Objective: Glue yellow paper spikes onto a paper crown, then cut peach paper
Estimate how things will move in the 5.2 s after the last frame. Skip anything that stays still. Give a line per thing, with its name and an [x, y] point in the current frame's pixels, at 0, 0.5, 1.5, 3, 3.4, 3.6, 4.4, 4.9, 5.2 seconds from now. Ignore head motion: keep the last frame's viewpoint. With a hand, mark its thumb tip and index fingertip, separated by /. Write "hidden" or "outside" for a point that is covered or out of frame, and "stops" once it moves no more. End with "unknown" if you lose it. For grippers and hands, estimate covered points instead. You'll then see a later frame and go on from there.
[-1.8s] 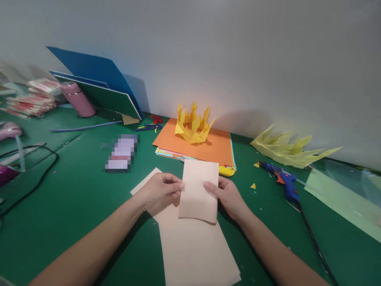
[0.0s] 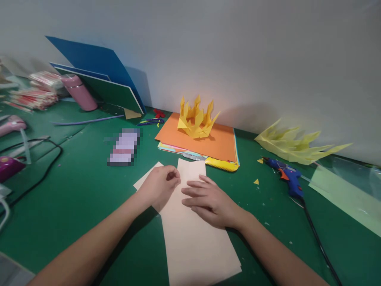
small folded peach paper: [190, 184] [190, 185] [190, 186] [184, 184] [184, 184] [184, 184] [181, 178] [171, 171] [172, 172]
yellow utility knife: [215, 163] [215, 163] [215, 163] [215, 163] [215, 163] [215, 163] [212, 161] [213, 163] [216, 175]
left hand: [178, 180]/[178, 183] [177, 181]/[181, 186] [177, 180]/[180, 186] [168, 177]/[173, 185] [169, 177]/[174, 183] [169, 177]/[173, 183] [163, 176]/[167, 183] [151, 178]/[157, 184] [158, 177]/[159, 187]
right hand: [192, 206]/[182, 206] [193, 206]/[183, 208] [201, 183]/[196, 176] [199, 186]/[194, 182] [198, 182]/[196, 183] [195, 200]/[194, 183] [211, 170]/[209, 162] [219, 170]/[213, 155] [222, 182]/[207, 167]

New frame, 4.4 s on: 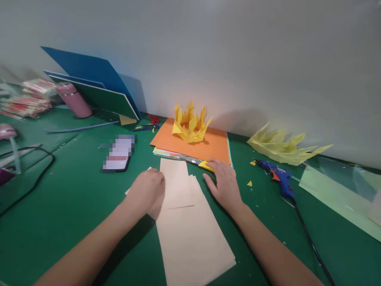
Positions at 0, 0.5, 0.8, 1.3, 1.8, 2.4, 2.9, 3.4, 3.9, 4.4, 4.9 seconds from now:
small folded peach paper: [177, 184] [166, 177] [167, 177] [162, 175] [170, 179] [174, 185] [175, 189] [175, 189] stops
yellow utility knife: [205, 165] [207, 167] [210, 180] [210, 191] [213, 192] [215, 193] [210, 189] [208, 185] [208, 184] [208, 181] [211, 181]
left hand: [158, 182]/[163, 189] [146, 184]/[152, 190] [153, 184]/[155, 193] [154, 185]/[156, 192] [159, 187]/[159, 194] [163, 194]/[159, 196] [172, 183]/[169, 191] [180, 189]/[182, 177] [181, 193]/[185, 178] stops
right hand: [205, 174]/[203, 167] [213, 174]/[207, 160] [217, 186]/[202, 171] [222, 196]/[202, 187] [224, 195]/[206, 187] [228, 195]/[208, 188] [216, 191]/[203, 183] [211, 190]/[201, 186] [211, 189]/[201, 184] [212, 185]/[201, 180] [214, 184]/[203, 181]

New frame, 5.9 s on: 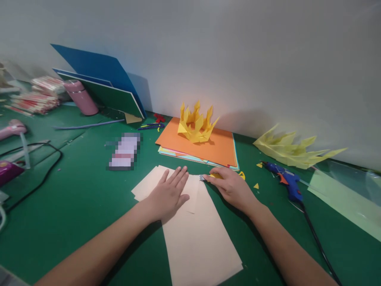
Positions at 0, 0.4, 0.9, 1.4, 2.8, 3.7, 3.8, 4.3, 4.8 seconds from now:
small folded peach paper: [182, 191] [184, 196] [184, 195] [185, 196] [185, 193] [186, 197] [186, 197] [187, 199] [183, 204]
yellow utility knife: [211, 177] [217, 182] [214, 183] [214, 182] [188, 168] [207, 164] stops
peach paper sheet: [198, 233] [198, 233] [198, 233] [198, 233] [198, 233] [198, 233] [198, 233] [198, 236] [215, 183]
left hand: [188, 194]/[188, 176] [189, 195]/[191, 179] [184, 193]/[178, 172] [184, 193]/[183, 175] [185, 193]/[177, 171] [183, 191]/[182, 173] [184, 191]/[182, 174] [187, 190]/[181, 180] [181, 185]/[182, 178]
right hand: [214, 180]/[202, 177] [220, 186]/[208, 182] [217, 187]/[206, 183] [216, 187]/[204, 182] [187, 173]/[181, 169] [205, 184]/[197, 173] [204, 185]/[198, 174] [204, 185]/[202, 167] [242, 162]/[244, 162]

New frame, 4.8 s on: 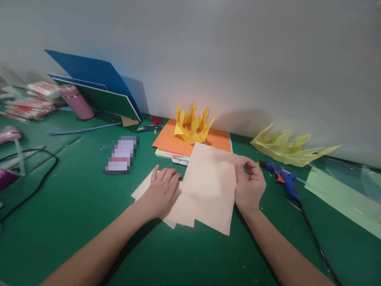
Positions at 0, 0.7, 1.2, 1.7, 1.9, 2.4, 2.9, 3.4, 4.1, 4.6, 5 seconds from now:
small folded peach paper: [180, 207] [184, 222] stops
peach paper sheet: [211, 185] [221, 173] [197, 195] [191, 177] [183, 162] [188, 172] [189, 169] [194, 186] [200, 178] stops
peach paper sheet: hidden hidden [198, 197] [200, 195] [176, 162] stops
left hand: [178, 187]/[179, 181] [180, 183]/[187, 181] [183, 179]/[172, 182] [173, 168]/[162, 181] [169, 166]/[168, 171] [172, 164]/[169, 163] [179, 174]/[176, 166] [184, 181]/[184, 171] [187, 180]/[183, 182] [191, 186]/[183, 189] [191, 187]/[185, 191]
right hand: [238, 163]/[240, 162] [249, 160]/[248, 164] [218, 168]/[220, 162] [212, 171]/[217, 167] [217, 169]/[222, 163] [216, 176]/[208, 169] [211, 185]/[210, 189] [207, 185]/[208, 190] [221, 182]/[208, 165] [205, 185]/[201, 168] [206, 185]/[200, 171]

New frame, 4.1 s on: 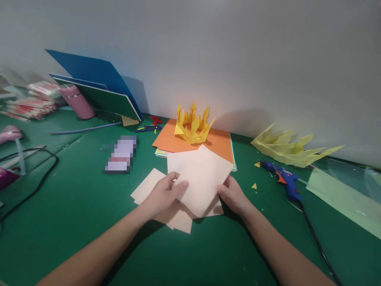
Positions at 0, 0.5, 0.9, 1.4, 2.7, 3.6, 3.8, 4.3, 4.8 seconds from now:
peach paper sheet: [199, 179] [202, 180] [201, 181] [201, 183] [199, 184] [198, 181] [195, 181] [183, 186] [182, 186]
left hand: [187, 180]/[182, 182] [190, 186]/[183, 189] [191, 187]/[184, 191] [190, 187]/[185, 184] [188, 184]/[181, 178] [184, 188]/[187, 177] [180, 187]/[184, 176] [167, 191]/[174, 184] [165, 193]/[172, 189]
right hand: [220, 183]/[208, 165] [204, 186]/[201, 169] [205, 185]/[200, 171] [203, 185]/[199, 176] [203, 185]/[197, 181] [202, 188]/[197, 185] [198, 188]/[195, 186] [194, 192]/[192, 185] [195, 190]/[187, 185]

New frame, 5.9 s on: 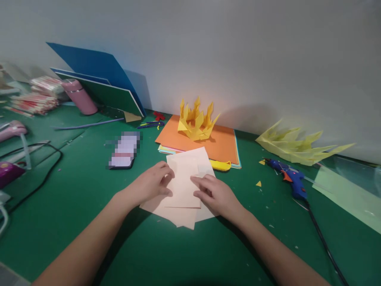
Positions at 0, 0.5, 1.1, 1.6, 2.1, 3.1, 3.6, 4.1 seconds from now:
left hand: [172, 190]/[171, 183] [172, 190]/[170, 186] [161, 193]/[177, 185] [162, 190]/[175, 190] [164, 194]/[173, 188] [168, 199]/[176, 187] [167, 198]/[176, 187] [175, 200]/[175, 186]
right hand: [195, 191]/[188, 183] [188, 198]/[184, 183] stops

